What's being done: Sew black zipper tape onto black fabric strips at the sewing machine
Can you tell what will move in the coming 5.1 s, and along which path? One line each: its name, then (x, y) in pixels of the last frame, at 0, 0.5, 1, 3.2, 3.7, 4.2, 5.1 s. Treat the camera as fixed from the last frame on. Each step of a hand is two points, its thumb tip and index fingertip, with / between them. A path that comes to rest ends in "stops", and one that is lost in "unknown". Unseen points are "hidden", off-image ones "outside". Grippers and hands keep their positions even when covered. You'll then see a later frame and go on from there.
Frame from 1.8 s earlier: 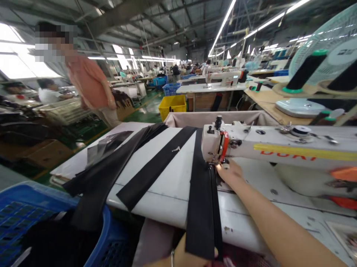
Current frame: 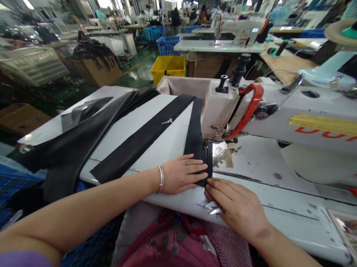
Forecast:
black fabric strip with zipper: (196, 139) (195, 130) (195, 122) stops
black fabric strip with zipper: (146, 136) (146, 136) (146, 136) hidden hidden hidden (221, 194)
plain black fabric strip: hidden hidden hidden (99, 121) (95, 127) (115, 157) (177, 182)
metal thread snips: (215, 208) (214, 181) (214, 162) hidden hidden hidden (215, 179)
left hand: (197, 188)/(207, 177) (199, 176)/(206, 168) (203, 159)/(206, 155) (114, 144)/(114, 139) (99, 142)/(96, 138) (114, 185)/(121, 168) (172, 171)/(183, 154)
right hand: (217, 198)/(207, 190) (216, 175)/(207, 167) (214, 160)/(210, 152) unknown

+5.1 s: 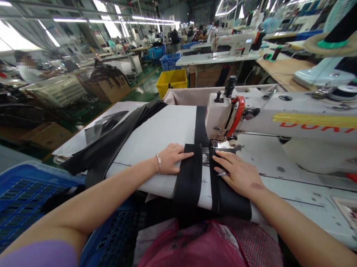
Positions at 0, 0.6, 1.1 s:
plain black fabric strip: (189, 179) (200, 184) (200, 185)
left hand: (184, 170)/(192, 155) (202, 167)/(215, 158) (202, 166)/(215, 161)

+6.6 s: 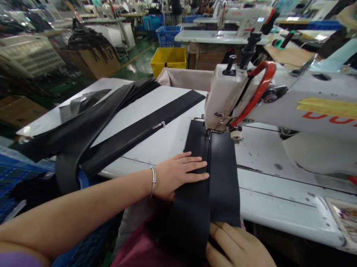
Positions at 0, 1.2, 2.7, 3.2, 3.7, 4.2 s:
black fabric strip with zipper: (224, 182) (223, 166) (224, 180) (225, 165) (224, 159) (223, 148)
plain black fabric strip: (192, 197) (194, 173) (192, 176) (195, 167) (197, 145) (197, 135)
metal thread snips: hidden (216, 221) hidden (217, 225) (217, 228) (221, 203)
left hand: (181, 199)/(209, 176) (188, 177)/(210, 158) (187, 174)/(211, 165) (185, 174)/(209, 158) (185, 176)/(210, 160) (199, 178)/(211, 161)
right hand: (216, 241)/(203, 240) (223, 212)/(209, 199) unknown

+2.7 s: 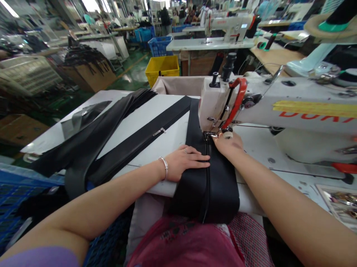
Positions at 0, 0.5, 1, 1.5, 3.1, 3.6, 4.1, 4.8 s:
black fabric strip with zipper: (223, 178) (222, 163) (221, 158) (220, 149) (215, 146) (215, 153) (207, 172) (203, 158)
plain black fabric strip: (194, 177) (196, 168) (196, 148) (195, 139) (193, 125) (192, 138) (182, 172) (182, 164)
metal thread snips: hidden (220, 220) (221, 222) (222, 199) hidden hidden (242, 178) (203, 168)
left hand: (189, 175)/(210, 165) (187, 175)/(208, 159) (188, 177)/(208, 160) (200, 178)/(209, 161) (199, 158)/(209, 154) (197, 183)/(207, 177) (190, 216)/(198, 191) (184, 198)/(196, 191)

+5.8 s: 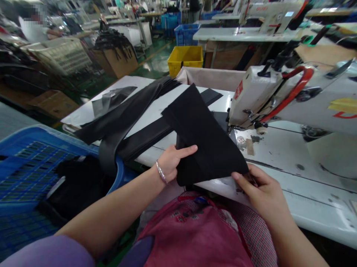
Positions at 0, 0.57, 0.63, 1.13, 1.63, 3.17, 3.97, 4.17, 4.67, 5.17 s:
black fabric strip with zipper: (218, 148) (225, 151) (227, 152) (227, 153) (227, 154) (244, 159) (233, 162) (234, 171) (235, 192) (240, 187)
plain black fabric strip: (190, 137) (194, 147) (195, 149) (192, 149) (193, 159) (203, 154) (198, 156) (201, 166) (206, 190) (208, 188)
metal thread snips: (251, 179) (264, 191) (252, 193) (232, 202) (242, 187) (230, 187) (278, 194) (272, 218) outside (248, 215)
left hand: (196, 146)/(198, 146) (210, 164)/(203, 156) (212, 167)/(205, 158) (206, 160)/(198, 152) unknown
right hand: (237, 177)/(236, 171) (237, 176)/(239, 170) (233, 180)/(231, 177) (220, 191)/(223, 196) (222, 179)/(225, 184) (229, 191)/(232, 185) (263, 195)/(266, 188) unknown

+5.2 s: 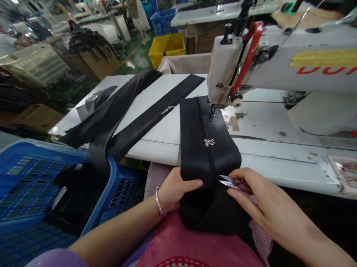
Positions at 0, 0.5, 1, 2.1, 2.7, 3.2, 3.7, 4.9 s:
black fabric strip with zipper: (224, 159) (227, 155) (223, 157) (225, 160) (225, 161) (223, 161) (207, 121) (221, 136)
plain black fabric strip: (195, 167) (197, 168) (196, 168) (195, 167) (195, 168) (193, 157) (187, 126) (186, 133)
metal thread snips: (233, 183) (227, 179) (233, 170) (231, 186) (241, 194) (248, 201) (245, 138) (234, 173)
left hand: (204, 184)/(205, 173) (207, 183)/(206, 171) (206, 184)/(205, 173) (207, 184)/(207, 173) (195, 182)/(201, 172) (194, 181)/(213, 180) unknown
right hand: (232, 195)/(231, 183) (227, 186)/(225, 176) (232, 176)/(230, 168) (218, 185)/(225, 178) (241, 190)/(240, 188) (239, 212)/(235, 213) (227, 137)/(213, 135) (219, 170)/(215, 166)

